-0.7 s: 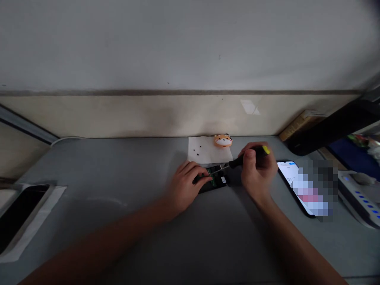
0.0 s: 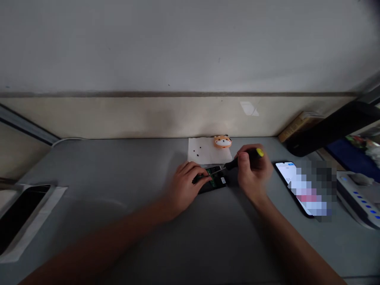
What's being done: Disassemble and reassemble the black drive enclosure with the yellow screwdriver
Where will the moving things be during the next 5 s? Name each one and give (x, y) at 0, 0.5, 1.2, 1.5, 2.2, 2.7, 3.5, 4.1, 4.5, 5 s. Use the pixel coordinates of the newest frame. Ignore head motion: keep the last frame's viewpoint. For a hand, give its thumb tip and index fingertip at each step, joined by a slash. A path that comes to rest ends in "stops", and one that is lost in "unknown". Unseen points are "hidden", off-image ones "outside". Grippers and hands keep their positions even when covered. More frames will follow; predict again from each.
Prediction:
black and yellow screwdriver: (236, 162) (227, 160) (224, 159) (225, 159) (225, 159) (213, 157) (217, 154) (223, 158) (218, 155) (217, 154)
left hand: (209, 174)/(206, 177) (190, 169)/(195, 165) (193, 168)/(199, 168) (194, 168)/(201, 170) (195, 170)/(201, 171) stops
right hand: (239, 150)/(239, 156) (228, 151)/(230, 155) (225, 151)/(227, 153) (227, 148)/(227, 153) (227, 147)/(228, 153) (204, 150)/(211, 153) (226, 137)/(225, 147) (227, 137)/(231, 147) (237, 133)/(226, 144) (235, 134)/(223, 142)

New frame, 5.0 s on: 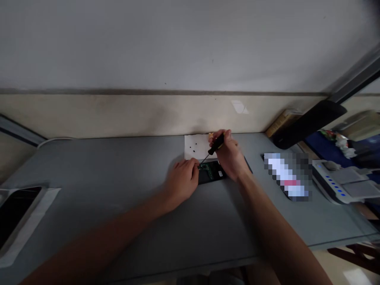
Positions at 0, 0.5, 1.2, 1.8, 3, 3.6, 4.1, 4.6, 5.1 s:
black and yellow screwdriver: (213, 148) (213, 152) (240, 171) (227, 176) (221, 144) (227, 145) (226, 156) (226, 157) (221, 149)
black enclosure base with circuit board: (210, 172) (209, 172) (211, 172) (211, 176) (216, 180) (210, 172) stops
black enclosure cover: (243, 165) (243, 165) (232, 168) (219, 174) (217, 176) (211, 168) stops
left hand: (193, 167)/(198, 167) (192, 166)/(199, 167) (199, 168)/(202, 170) (199, 171)/(202, 170) (210, 190)/(215, 171) (198, 165)/(200, 174) (188, 167)/(193, 167) (193, 173)/(199, 172) (195, 175)/(201, 174)
right hand: (229, 129)/(218, 137) (222, 134)/(212, 139) (239, 180)/(228, 160) (226, 186)/(214, 168) (227, 138)/(220, 145) (237, 134)/(226, 144) (232, 143)/(228, 152) (232, 145)/(228, 154) (226, 140)/(221, 148)

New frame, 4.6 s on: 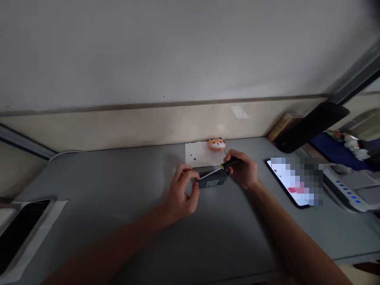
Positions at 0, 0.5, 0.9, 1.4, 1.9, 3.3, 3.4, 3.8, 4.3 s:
black and yellow screwdriver: (226, 165) (221, 156) (218, 158) (222, 155) (223, 156) (239, 160) stops
left hand: (193, 182)/(199, 182) (195, 184)/(201, 183) (194, 183)/(200, 182) (196, 182)/(205, 179) (197, 180)/(205, 177) (200, 181)/(210, 175) stops
right hand: (231, 152)/(228, 161) (225, 147)/(221, 155) (220, 149)/(217, 157) (229, 144)/(220, 154) (229, 143)/(221, 153) (244, 146)/(243, 155) stops

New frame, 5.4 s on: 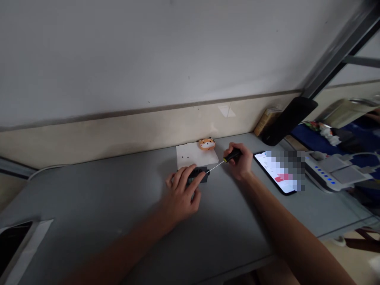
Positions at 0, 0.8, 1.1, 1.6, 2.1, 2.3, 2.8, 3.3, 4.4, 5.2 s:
black and yellow screwdriver: (228, 158) (209, 154) (220, 150) (225, 149) (227, 149) (228, 149) (217, 159) (218, 154) (207, 155) (232, 154)
black enclosure base with circuit board: (198, 176) (201, 176) (199, 177) (208, 178) (211, 178) (205, 177) (205, 176) (204, 178) (199, 176) (201, 174)
black enclosure cover: (198, 172) (201, 173) (199, 172) (208, 176) (212, 181) (205, 177) (205, 176) (204, 178) (199, 176) (201, 174)
left hand: (194, 186)/(204, 174) (194, 188)/(206, 173) (189, 181)/(191, 173) (195, 176)/(195, 172) (204, 186)/(200, 174) (195, 175)/(194, 179) (200, 181)/(192, 172) (199, 178)/(195, 176) (190, 178)/(191, 178) (195, 187)/(208, 171)
right hand: (232, 144)/(233, 152) (211, 145)/(208, 153) (229, 135)/(221, 147) (235, 134)/(229, 146) (235, 134)/(230, 146) (235, 134)/(231, 147) (220, 141)/(218, 155) (223, 138)/(218, 152) (212, 146)/(206, 153) (235, 141)/(238, 147)

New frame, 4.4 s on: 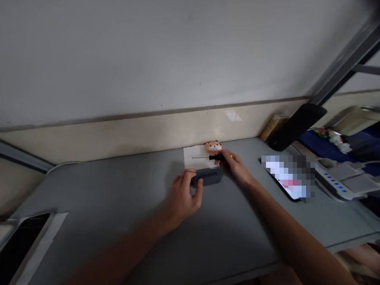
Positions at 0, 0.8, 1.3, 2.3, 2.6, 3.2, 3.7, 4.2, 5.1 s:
black and yellow screwdriver: (214, 158) (239, 158) (240, 159) (239, 158) (239, 158) (243, 156) (244, 155) (241, 156) (264, 190)
black enclosure base with circuit board: (207, 177) (208, 176) (207, 176) (207, 176) (208, 176) (209, 176) (212, 177) (215, 181) (216, 183)
black enclosure cover: (207, 177) (208, 176) (207, 176) (207, 176) (208, 176) (209, 176) (212, 177) (215, 180) (216, 182)
left hand: (198, 179)/(199, 179) (202, 188)/(216, 173) (203, 191)/(220, 179) (204, 191)/(216, 183) (204, 191)/(218, 180) (203, 190)/(217, 179) (201, 184)/(203, 172) (204, 179)/(205, 172) (192, 175)/(198, 176)
right hand: (220, 149)/(213, 156) (243, 145)/(245, 151) (244, 146)/(246, 151) (244, 146)/(245, 150) (244, 146)/(245, 150) (249, 145)/(251, 149) (250, 145)/(252, 148) (248, 144)/(247, 150) (268, 172)/(265, 188)

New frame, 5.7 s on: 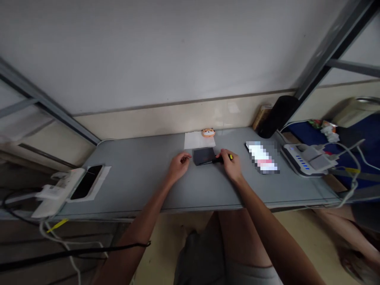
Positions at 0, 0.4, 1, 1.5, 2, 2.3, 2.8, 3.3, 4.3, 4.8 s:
black and yellow screwdriver: (218, 159) (218, 161) (219, 161) (218, 162) (219, 161) (225, 157) (227, 154) (230, 153) (227, 154) (224, 156)
black enclosure base with circuit board: (204, 156) (204, 156) (204, 156) (204, 156) (204, 156) (204, 156) (204, 156) (205, 156) (196, 163) (195, 160)
black enclosure cover: (204, 155) (204, 155) (204, 155) (204, 155) (204, 155) (204, 155) (204, 155) (205, 155) (196, 163) (195, 160)
left hand: (186, 159)/(190, 158) (190, 170)/(193, 164) (196, 171)/(195, 165) (196, 170)/(198, 167) (197, 169)/(198, 171) (192, 162)/(193, 164) (191, 140)/(190, 143) (201, 153)/(197, 152) (200, 159)/(202, 153) (195, 154)/(202, 152)
right hand: (219, 147)/(216, 159) (219, 149)/(216, 161) (221, 149)/(216, 160) (220, 150)/(216, 161) (222, 147)/(218, 160) (235, 142)/(227, 153) (238, 143)/(232, 151) (241, 142)/(235, 150) (237, 140)/(230, 152) (231, 142)/(225, 155)

